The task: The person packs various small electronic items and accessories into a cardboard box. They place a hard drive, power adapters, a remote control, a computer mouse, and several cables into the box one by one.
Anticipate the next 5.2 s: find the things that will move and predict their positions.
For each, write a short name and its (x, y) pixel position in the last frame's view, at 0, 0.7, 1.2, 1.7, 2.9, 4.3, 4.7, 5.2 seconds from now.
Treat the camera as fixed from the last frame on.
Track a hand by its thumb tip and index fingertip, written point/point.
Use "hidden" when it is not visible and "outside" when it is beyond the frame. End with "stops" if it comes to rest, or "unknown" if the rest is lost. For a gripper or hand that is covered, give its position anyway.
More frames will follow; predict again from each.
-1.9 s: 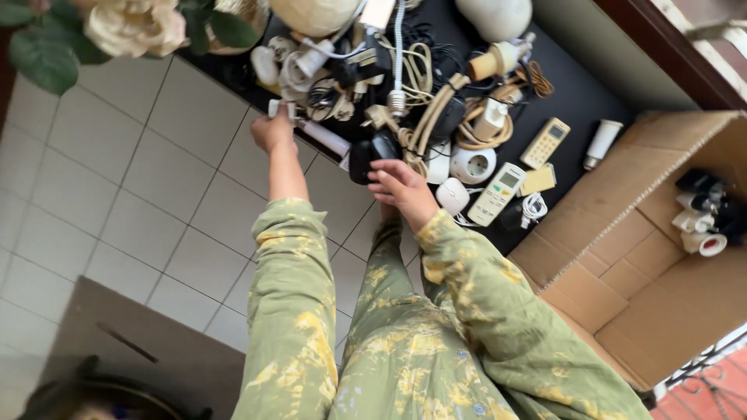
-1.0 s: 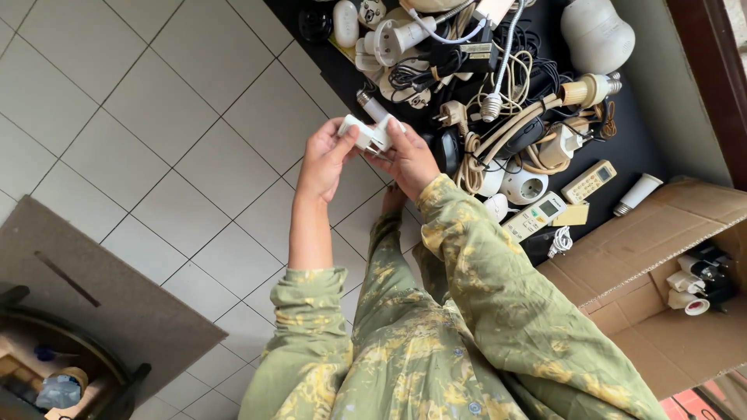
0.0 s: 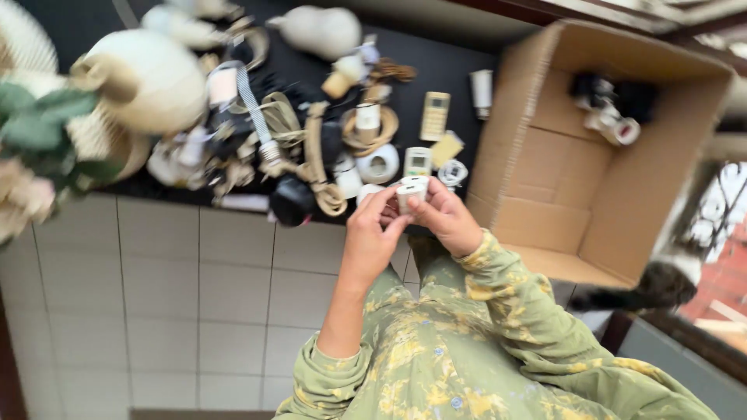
white plug-in charger: (412, 192) (557, 127) (594, 109) (560, 93) (569, 91) (587, 72) stops
left hand: (411, 218)/(401, 188) (597, 190)/(590, 171) (599, 183)/(590, 165) (627, 156)/(619, 143) (620, 115)/(616, 100) (605, 152)/(602, 142) (335, 201)/(334, 194) (150, 204)/(125, 204)
right hand: (417, 198)/(409, 182) (590, 120)/(579, 122) (644, 105)/(628, 102) (602, 81)/(584, 82) (603, 87)/(590, 97) (599, 165)/(587, 154) (432, 172)/(419, 163) (274, 225)/(270, 220)

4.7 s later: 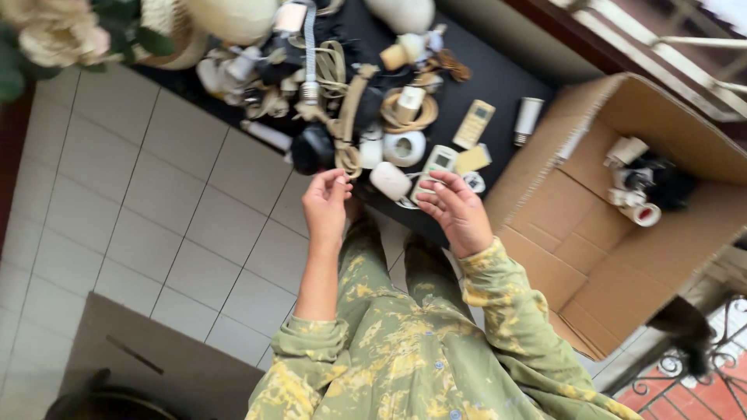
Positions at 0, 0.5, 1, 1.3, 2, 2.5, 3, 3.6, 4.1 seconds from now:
small round black adapter: hidden (159, 72) (154, 77) (181, 127) (347, 179) (402, 174) (437, 208) (481, 252) (468, 262)
folded beige cord: (354, 99) (354, 99) (354, 99) (354, 99) (354, 99) (369, 92) (401, 141) (505, 113) (487, 123)
coiled white cable: (473, 183) (473, 183) (473, 183) (473, 183) (473, 183) (473, 183) (473, 183) (473, 183) (496, 202)
left hand: (345, 177)/(347, 171) (191, 115)/(170, 105) (177, 80)/(150, 71) (206, 134)/(192, 122) (318, 180)/(314, 151) (353, 121)/(343, 104) (390, 163)/(398, 145) (499, 151)/(509, 114) (497, 205)/(514, 202)
right hand: (442, 188)/(435, 176) (284, 176)/(283, 170) (281, 165)/(283, 161) (270, 162)/(276, 157) (356, 185)/(365, 171) (416, 178)/(418, 162) (446, 200)/(446, 194) (482, 246)/(483, 236) (467, 254)/(469, 246)

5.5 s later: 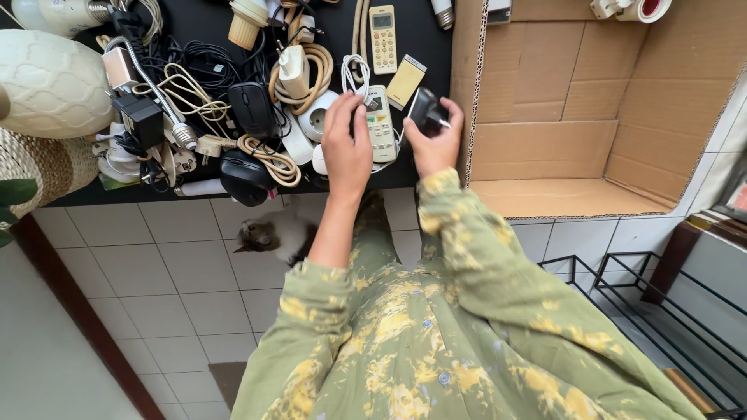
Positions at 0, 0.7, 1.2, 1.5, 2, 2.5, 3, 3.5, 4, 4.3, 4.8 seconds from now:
white and black plug-in Wi-Fi extender: (426, 111) (415, 147) (414, 147) (400, 156) (385, 171) (510, 136) (627, 58) (625, 43) stops
left hand: (362, 111)/(361, 93) (259, 112)/(264, 108) (272, 210)/(275, 204) (316, 206)/(316, 201) (326, 181)/(330, 165) (454, 104)/(470, 90) (527, 81)/(533, 88) (549, 91)/(546, 100) (510, 125)/(507, 115) (395, 146)/(395, 141) (302, 192)/(300, 189)
right hand: (410, 122)/(443, 99) (423, 153)/(400, 125) (389, 169)/(386, 141) (366, 186)/(368, 150) (379, 172)/(357, 159) (561, 135)/(549, 99) (634, 55)/(664, 27) (630, 39)/(656, 21) (574, 108)/(601, 82) (434, 163)/(432, 148) (332, 172)/(339, 140)

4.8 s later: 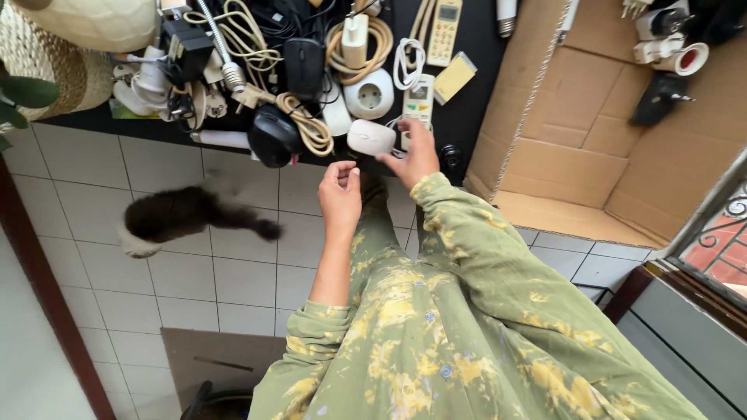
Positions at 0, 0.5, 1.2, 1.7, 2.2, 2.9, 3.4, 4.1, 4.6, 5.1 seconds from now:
white computer mouse: (371, 138) (403, 149) (454, 178) (616, 133) (615, 163) (637, 166) stops
black and yellow computer mouse: (355, 154) (355, 154) (386, 146) (496, 135) (615, 151) (593, 171) (619, 178) (611, 164) stops
black computer mouse: (267, 147) (267, 147) (267, 147) (267, 147) (267, 147) (267, 147) (267, 147) (267, 147) (267, 147) (291, 132)
left hand: (357, 169)/(354, 165) (347, 174)/(346, 170) (400, 160)/(367, 150) (525, 155)/(494, 129) (656, 173)/(628, 138) (623, 183)/(614, 161) (640, 179)/(638, 154) (370, 155)/(367, 148) (321, 160)/(319, 153) (299, 135)/(275, 135)
right hand: (385, 156)/(402, 125) (392, 158)/(396, 137) (490, 178)/(451, 166) (620, 133)/(654, 129) (622, 171)/(664, 154) (643, 190)/(666, 150) (675, 176)/(693, 152) (435, 141)/(433, 132) (470, 51)/(472, 42) (355, 149)/(352, 132)

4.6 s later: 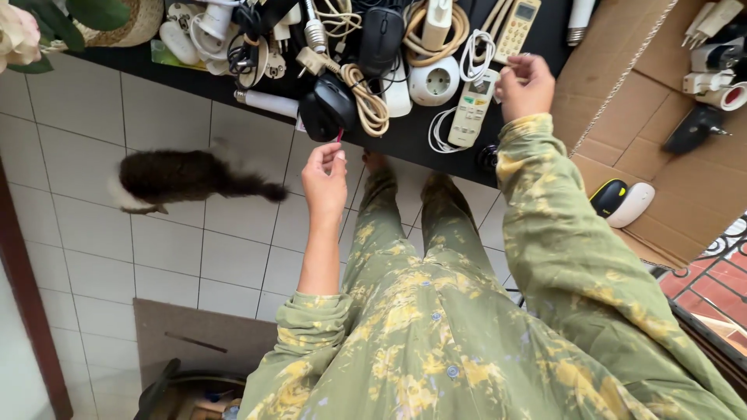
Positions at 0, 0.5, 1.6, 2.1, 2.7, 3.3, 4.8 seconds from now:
dark blue-black computer mouse: (335, 100) (335, 100) (375, 184) (595, 207) (562, 193) (576, 198) (588, 196)
black computer mouse: (319, 120) (310, 120) (307, 147) (560, 200) (533, 185) (549, 189) (568, 188)
black wired computer mouse: (379, 41) (379, 41) (379, 41) (379, 41) (379, 41) (379, 41) (380, 22)
left hand: (341, 154)/(340, 146) (319, 125)/(293, 120) (327, 162)/(297, 127) (603, 226)/(619, 176) (573, 195)/(582, 169) (595, 197)/(606, 171) (330, 115)/(330, 107)
right hand: (503, 72)/(506, 63) (378, 148)/(378, 131) (363, 213)/(378, 142) (595, 228)/(638, 183) (605, 224)/(623, 178) (620, 212)/(658, 179) (356, 40)/outside

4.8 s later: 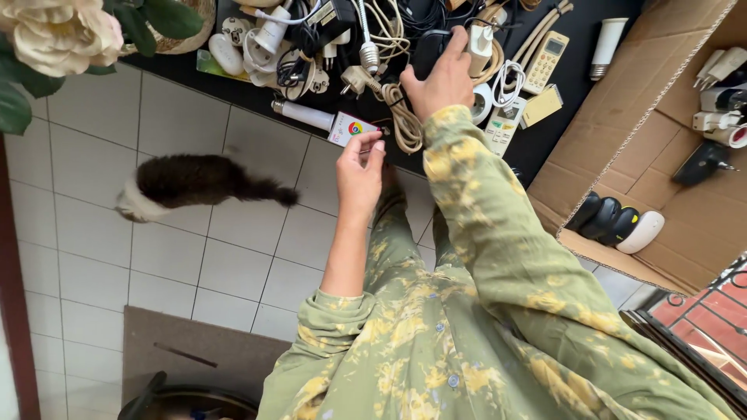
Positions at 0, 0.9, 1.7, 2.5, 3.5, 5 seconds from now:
black wired computer mouse: (430, 54) (511, 135) (637, 229) (577, 202) (588, 200) hidden
left hand: (381, 142)/(381, 134) (497, 122)/(499, 114) (652, 229)/(659, 198) (602, 225)/(603, 197) (616, 223)/(611, 190) (280, 83)/(261, 75)
right hand: (409, 71)/(460, 29) (498, 155)/(539, 114) (652, 241)/(661, 225) (592, 221)/(594, 200) (599, 220)/(606, 191) (402, 179)/(397, 168)

